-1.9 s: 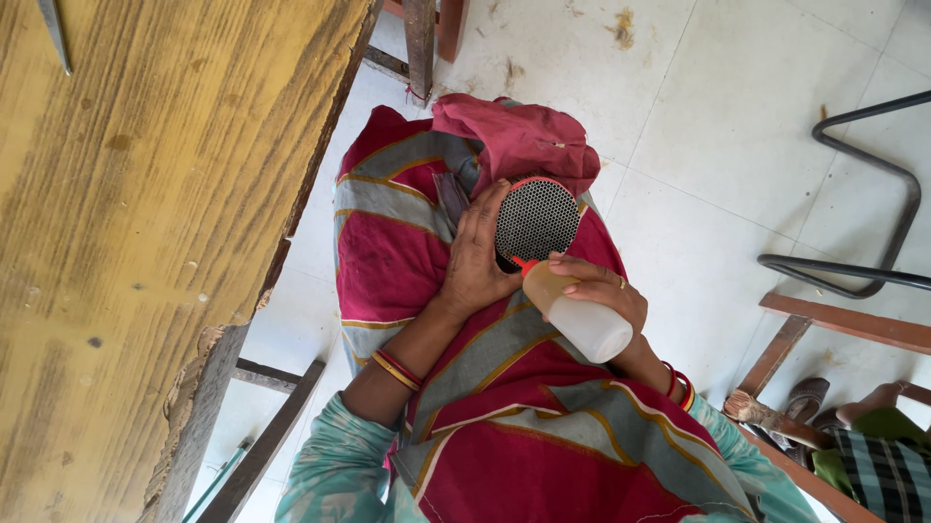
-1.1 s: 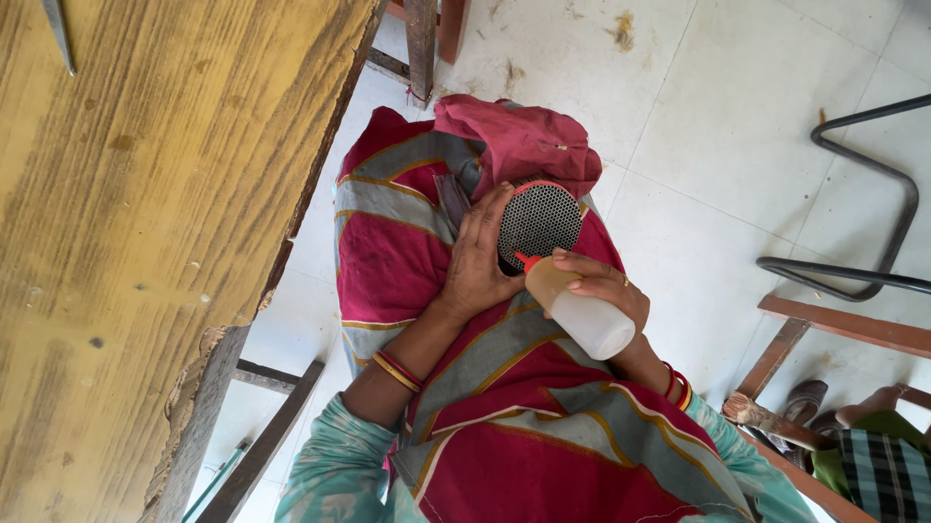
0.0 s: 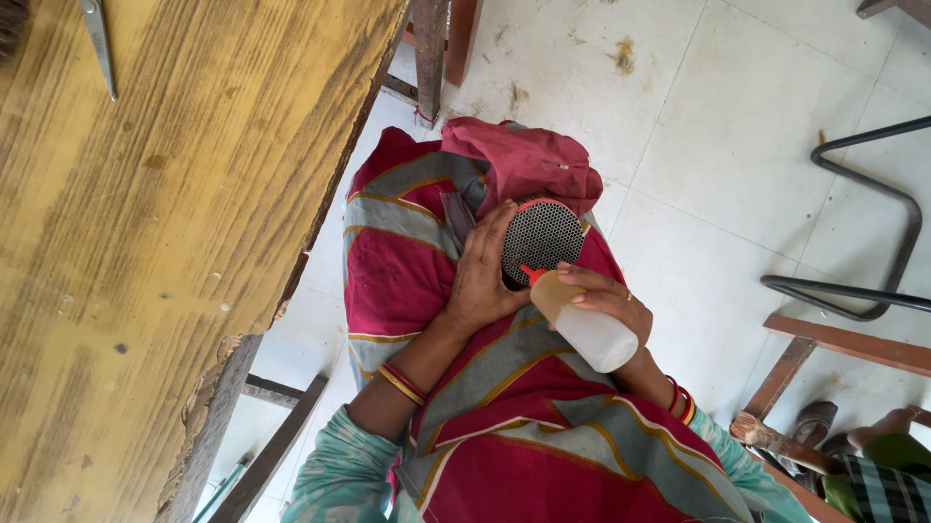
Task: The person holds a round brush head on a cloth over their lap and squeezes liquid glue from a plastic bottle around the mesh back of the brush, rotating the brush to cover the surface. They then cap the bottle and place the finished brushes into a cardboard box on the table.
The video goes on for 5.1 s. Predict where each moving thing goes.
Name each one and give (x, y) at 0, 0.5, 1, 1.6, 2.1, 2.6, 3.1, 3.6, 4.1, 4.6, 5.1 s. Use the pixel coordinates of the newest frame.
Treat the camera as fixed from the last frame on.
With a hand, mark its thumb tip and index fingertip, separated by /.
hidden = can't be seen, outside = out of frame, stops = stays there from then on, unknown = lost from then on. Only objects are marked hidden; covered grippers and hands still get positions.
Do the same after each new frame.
translucent glue bottle with red nozzle: (582, 320) (584, 316) (584, 314) (588, 311) (585, 306) (585, 303) (587, 299) (587, 297) (589, 295) (591, 291) (595, 288)
right hand: (546, 329)/(578, 296) (546, 324)/(578, 293) (546, 320)/(579, 293) (552, 320)/(584, 288) (546, 312)/(580, 284) (549, 311)/(580, 283) (551, 305)/(581, 278) (553, 305)/(583, 276) (554, 303)/(584, 273) (556, 299)/(587, 268) (555, 294)/(592, 263)

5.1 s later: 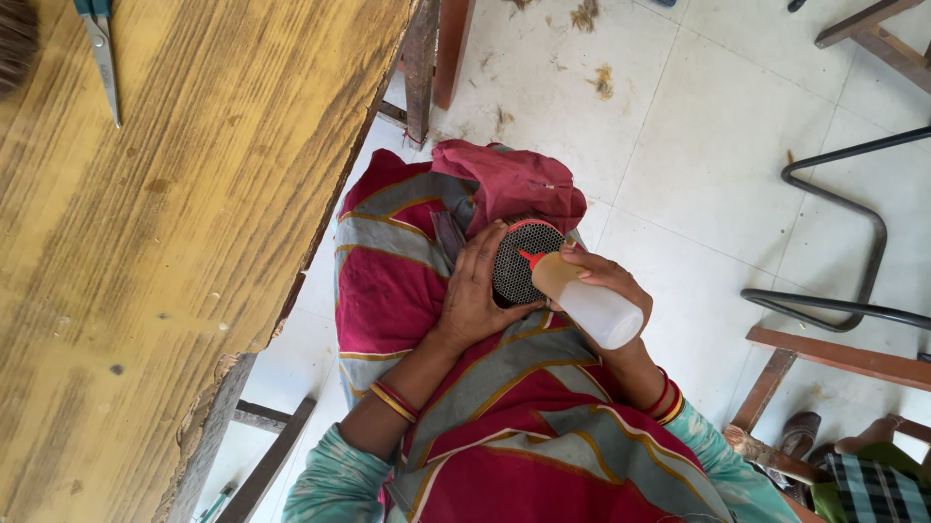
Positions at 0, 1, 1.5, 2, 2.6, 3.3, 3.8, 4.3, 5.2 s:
translucent glue bottle with red nozzle: (585, 299) (588, 295) (590, 291) (591, 287) (593, 282) (555, 233) (553, 246) (513, 234) (198, 117)
round mesh-backed brush with red band: (528, 260) (528, 262) (528, 262) (527, 263) (526, 262) (509, 305) (499, 321) (582, 437) (482, 308)
left hand: (541, 305)/(502, 223) (542, 308)/(504, 225) (542, 307)/(504, 225) (542, 308)/(506, 225) (541, 305)/(502, 223) (521, 349)/(469, 263) (507, 368)/(466, 281) (583, 393)/(511, 300) (237, 138)/(116, 29)
right hand: (546, 306)/(581, 275) (548, 304)/(583, 271) (552, 299)/(586, 267) (553, 294)/(589, 262) (556, 289)/(592, 257) (588, 225)/(552, 217) (572, 248)/(536, 237) (557, 231)/(519, 221) (473, 338)/(473, 271)

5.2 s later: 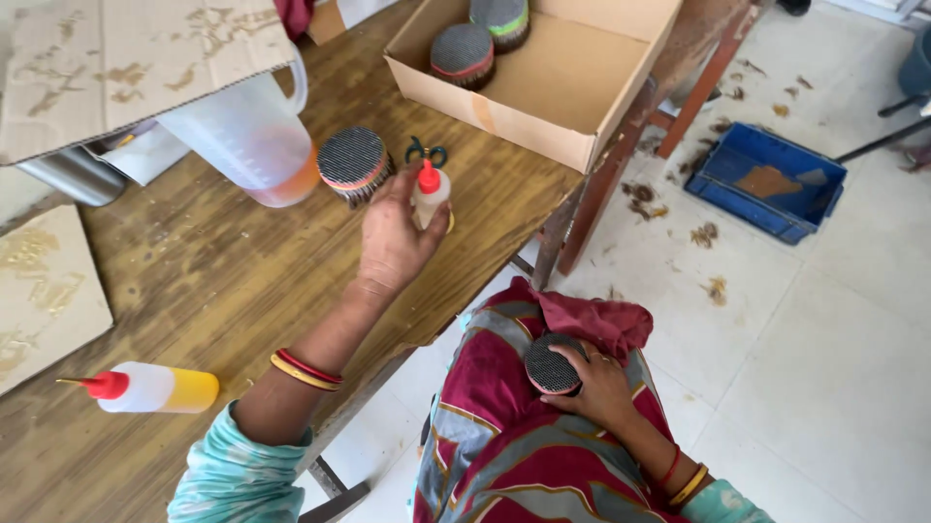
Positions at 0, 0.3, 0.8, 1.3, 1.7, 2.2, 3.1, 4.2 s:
translucent glue bottle with red nozzle: (431, 199) (433, 233) stops
round mesh-backed brush with red band: (556, 365) (567, 355) (521, 179) (520, 185) (535, 172) (534, 172) (510, 210) (513, 201)
maroon cloth rag: (596, 321) (596, 321) (524, 261) (544, 271) (558, 258) (549, 259) (538, 269) (538, 269)
left hand: (445, 208)/(419, 162) (447, 208)/(394, 152) (159, 156)/(134, 156) (187, 113)/(168, 112) (167, 99)/(163, 102) (151, 102)/(133, 93) outside/(26, 325) (331, 164)/(325, 163)
right hand: (546, 404)/(554, 345) (557, 389)/(568, 336) (503, 218)/(541, 167) (504, 221)/(548, 170) (520, 210)/(556, 158) (515, 210)/(546, 158) (484, 253)/(555, 183) (431, 19)/outside

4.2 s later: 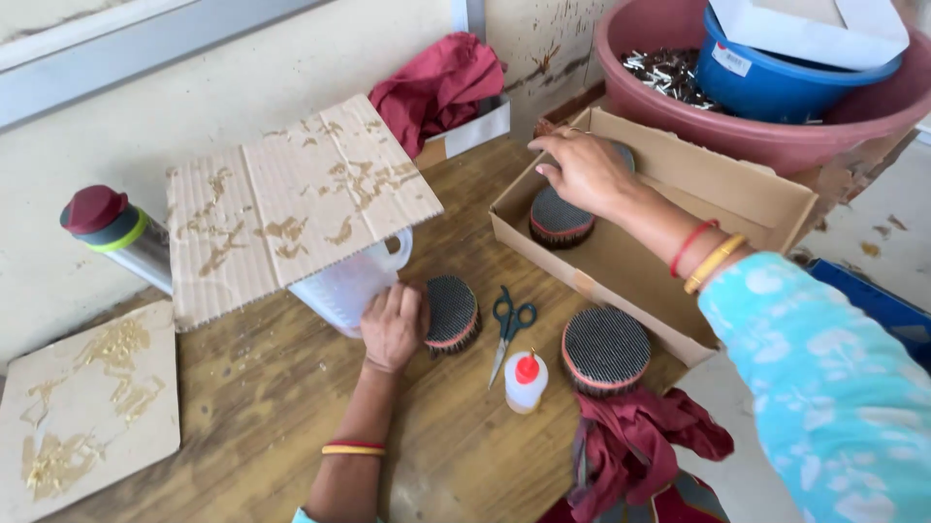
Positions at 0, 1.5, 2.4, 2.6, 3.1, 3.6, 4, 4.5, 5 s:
larger crumpled maroon cloth: (436, 87) (455, 96) (434, 116) stops
left hand: (419, 289)/(414, 289) (407, 279)/(404, 255) stops
right hand: (541, 169)/(535, 146) (517, 140)/(519, 143) (507, 175)/(504, 170) (508, 171)/(492, 165) (511, 167)/(512, 161) (508, 179)/(508, 172) (497, 182)/(477, 171) (501, 187)/(500, 173) (486, 149)/(484, 135)

